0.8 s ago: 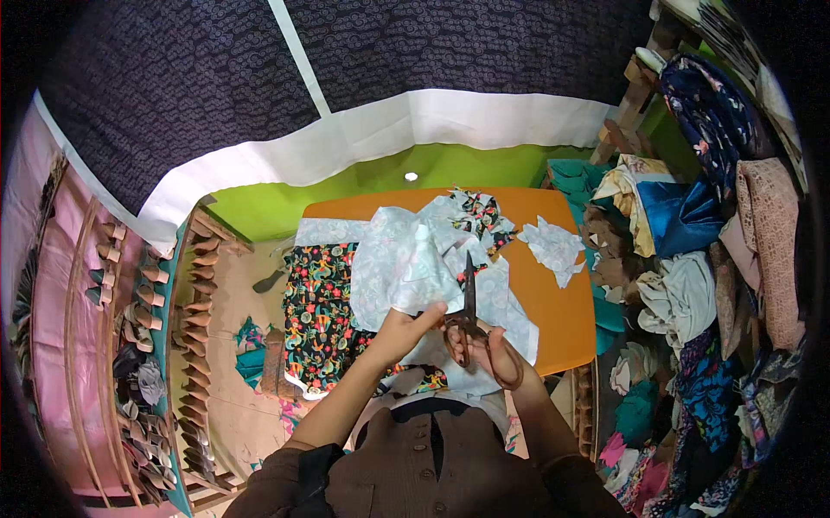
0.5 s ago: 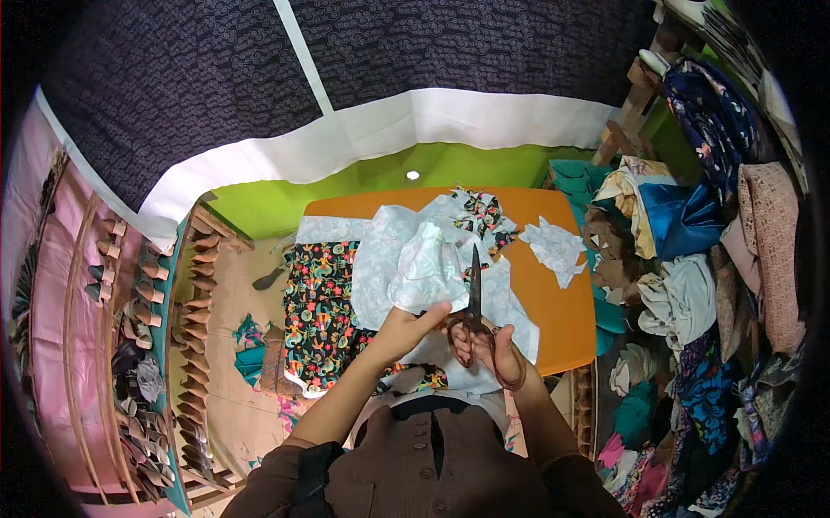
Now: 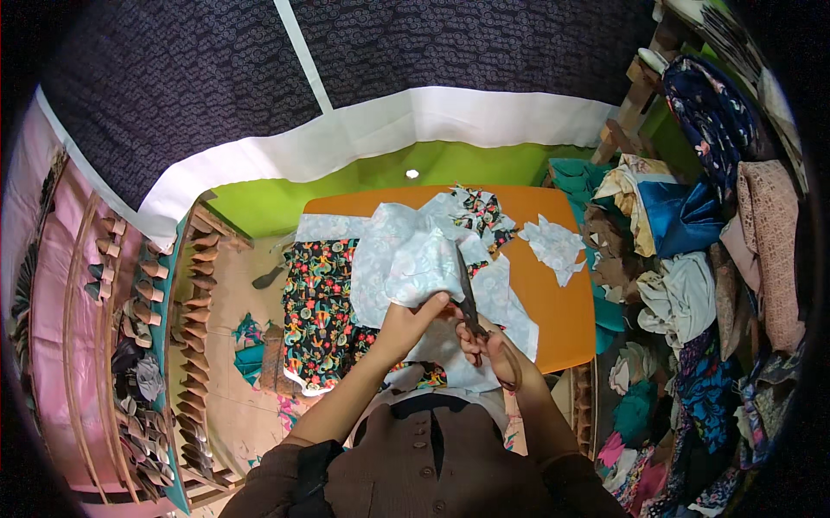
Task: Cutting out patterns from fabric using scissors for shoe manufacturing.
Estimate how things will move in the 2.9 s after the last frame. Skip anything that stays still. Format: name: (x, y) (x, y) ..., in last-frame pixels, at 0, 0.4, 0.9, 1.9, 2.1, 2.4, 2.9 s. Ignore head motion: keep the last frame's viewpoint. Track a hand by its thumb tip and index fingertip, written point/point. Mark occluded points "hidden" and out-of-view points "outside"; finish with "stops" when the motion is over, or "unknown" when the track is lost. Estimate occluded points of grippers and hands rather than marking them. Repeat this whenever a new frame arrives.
left hand: (448, 298)/(452, 290) (443, 286)/(442, 286) (440, 295)/(440, 305) (434, 294)/(440, 307) (438, 294)/(444, 310) (438, 295)/(442, 308) (435, 291)/(439, 306)
right hand: (507, 329)/(453, 328) (503, 329)/(450, 320) (502, 330)/(449, 340) (510, 334)/(449, 351) (514, 327)/(450, 340) (504, 342)/(454, 341) (507, 338)/(460, 350)

